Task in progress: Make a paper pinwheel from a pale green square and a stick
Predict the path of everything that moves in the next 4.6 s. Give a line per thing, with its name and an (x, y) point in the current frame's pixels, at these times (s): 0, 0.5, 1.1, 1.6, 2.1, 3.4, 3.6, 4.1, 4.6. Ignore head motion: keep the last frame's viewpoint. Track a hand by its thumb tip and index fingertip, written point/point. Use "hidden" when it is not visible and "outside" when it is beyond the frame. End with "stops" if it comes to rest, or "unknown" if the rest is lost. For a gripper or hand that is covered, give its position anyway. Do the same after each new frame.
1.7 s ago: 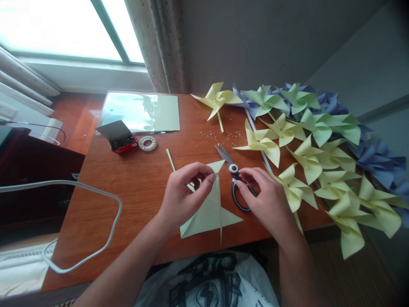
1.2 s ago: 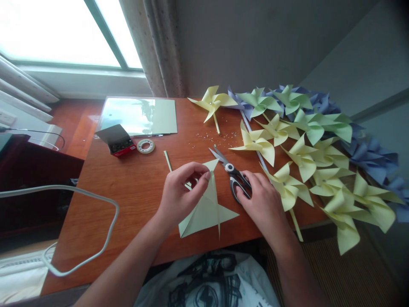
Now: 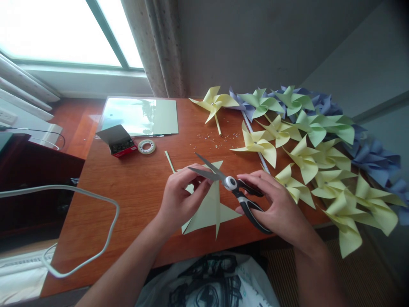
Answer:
black and white scissors: (232, 184) (232, 185) (232, 185) (231, 185) (230, 184) (235, 150) (239, 149) (236, 157) (220, 165)
left hand: (213, 178)/(213, 186) (213, 180)/(215, 184) (212, 179)/(216, 183) (211, 178)/(215, 183) (210, 178)/(216, 180) (209, 173)/(209, 179) stops
right hand: (236, 205)/(236, 178) (237, 207)/(237, 178) (237, 207)/(236, 179) (237, 205)/(236, 180) (236, 203)/(235, 180) (245, 155)/(228, 160) (250, 153)/(228, 158) (219, 181)/(226, 161) (212, 188)/(220, 164)

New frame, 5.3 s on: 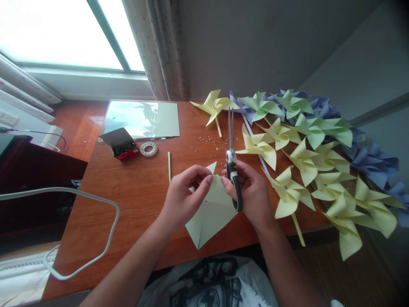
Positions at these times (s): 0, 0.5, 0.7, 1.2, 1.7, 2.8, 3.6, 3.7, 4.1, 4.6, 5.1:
pale green paper square: (208, 209) (208, 210) (206, 213) (207, 212) (205, 210) (204, 200) (205, 211) (206, 211) (217, 192) (219, 195) (209, 206)
black and white scissors: (231, 161) (225, 163) (224, 164) (224, 164) (221, 166) (232, 165) (228, 160) stops
left hand: (214, 178)/(212, 183) (214, 181)/(215, 181) (215, 181)/(217, 183) (217, 180)/(217, 183) (215, 180)/(213, 183) (207, 172)/(204, 175) (218, 181)/(216, 179) (218, 181)/(217, 178) (183, 159)/(178, 152) (203, 168)/(200, 166) (209, 180)/(204, 185)
right hand: (219, 180)/(225, 163) (214, 183)/(220, 167) (214, 185)/(219, 167) (215, 185)/(219, 168) (211, 189)/(217, 169) (242, 184)/(241, 171) (216, 187)/(215, 171) (213, 184)/(210, 173) (234, 176)/(229, 173) (243, 178)/(239, 173) (228, 178)/(226, 168)

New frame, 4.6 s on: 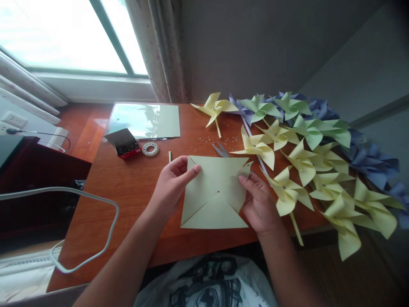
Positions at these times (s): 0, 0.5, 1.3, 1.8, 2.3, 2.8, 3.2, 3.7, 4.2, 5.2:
pale green paper square: (217, 193) (207, 204) (203, 207) stops
left hand: (202, 166)/(199, 164) (208, 178)/(203, 183) (209, 178)/(210, 179) (213, 179)/(213, 182) (215, 174)/(212, 181) (214, 176)/(214, 183) (215, 177)/(212, 179) (216, 178)/(213, 180) (212, 178)/(211, 180) (211, 180)/(212, 183)
right hand: (240, 176)/(237, 172) (226, 176)/(223, 167) (214, 174)/(212, 173) (215, 176)/(210, 178) (216, 178)/(210, 179) (215, 175)/(213, 175) (215, 175)/(214, 176) (215, 176)/(214, 177) (215, 176)/(213, 178) (217, 178)/(215, 182)

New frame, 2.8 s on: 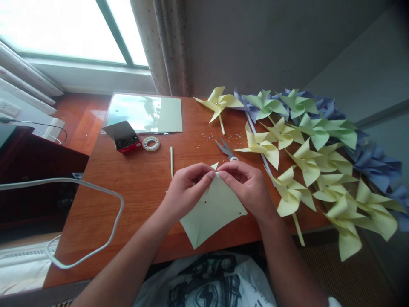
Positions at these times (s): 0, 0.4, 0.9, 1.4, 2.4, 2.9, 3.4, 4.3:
right hand: (219, 173)/(217, 173) (220, 173)/(219, 173) (219, 174)/(218, 175) (220, 174)/(218, 176) (221, 176)/(219, 181) stops

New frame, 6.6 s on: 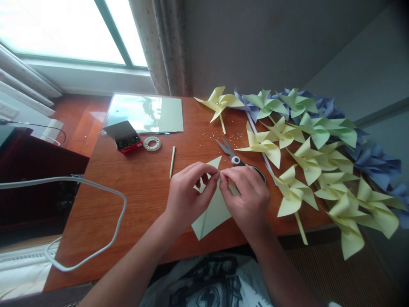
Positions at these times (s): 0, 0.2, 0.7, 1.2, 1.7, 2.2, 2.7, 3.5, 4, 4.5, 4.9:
pale green paper square: (210, 209) (210, 207) (211, 205) (208, 200) (210, 200) (210, 200) (211, 200) (210, 195) (211, 190) stops
black and white scissors: (236, 161) (236, 161) (236, 161) (236, 161) (236, 161) (236, 161) (236, 161) (242, 160) (236, 178) stops
left hand: (216, 177)/(218, 180) (214, 176)/(217, 179) (215, 177)/(220, 177) (215, 174)/(216, 175) (216, 176)/(219, 179) (224, 179)/(223, 181) (222, 177)/(221, 180) (215, 172)/(215, 175) stops
right hand: (225, 176)/(219, 178) (225, 176)/(218, 176) (224, 175)/(217, 173) (224, 178)/(213, 171) (224, 175)/(220, 177) (226, 178)/(227, 180) (230, 176)/(228, 178) (248, 182)/(251, 165) (237, 194)/(241, 167) stops

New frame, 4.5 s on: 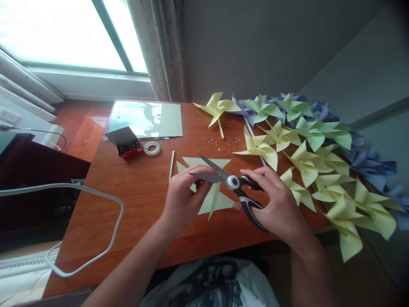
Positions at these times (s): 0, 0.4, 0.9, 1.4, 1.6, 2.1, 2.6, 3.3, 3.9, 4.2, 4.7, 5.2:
pale green paper square: (210, 193) (210, 193) (210, 193) (211, 193) (210, 193) (208, 196) (204, 204) (207, 206) (207, 205) (207, 205) (207, 209) (206, 213)
black and white scissors: (234, 183) (234, 183) (233, 184) (233, 183) (233, 183) (243, 160) (246, 162) (234, 167) stops
left hand: (211, 178)/(218, 182) (212, 179)/(219, 181) (211, 178)/(218, 181) (210, 178)/(218, 181) (211, 177)/(216, 183) (211, 173)/(212, 175) (215, 176)/(212, 179) (215, 175)/(210, 180) (215, 173)/(209, 179) (215, 173)/(209, 178) (221, 181)/(214, 183) (219, 180)/(217, 182)
right hand: (236, 199)/(239, 171) (237, 198)/(240, 172) (238, 197)/(239, 172) (238, 197)/(239, 173) (237, 195)/(239, 175) (251, 166)/(232, 169) (244, 176)/(239, 172) (240, 182)/(242, 170) (239, 182)/(240, 169) (240, 181)/(240, 168) (219, 185)/(217, 184) (221, 186)/(220, 187)

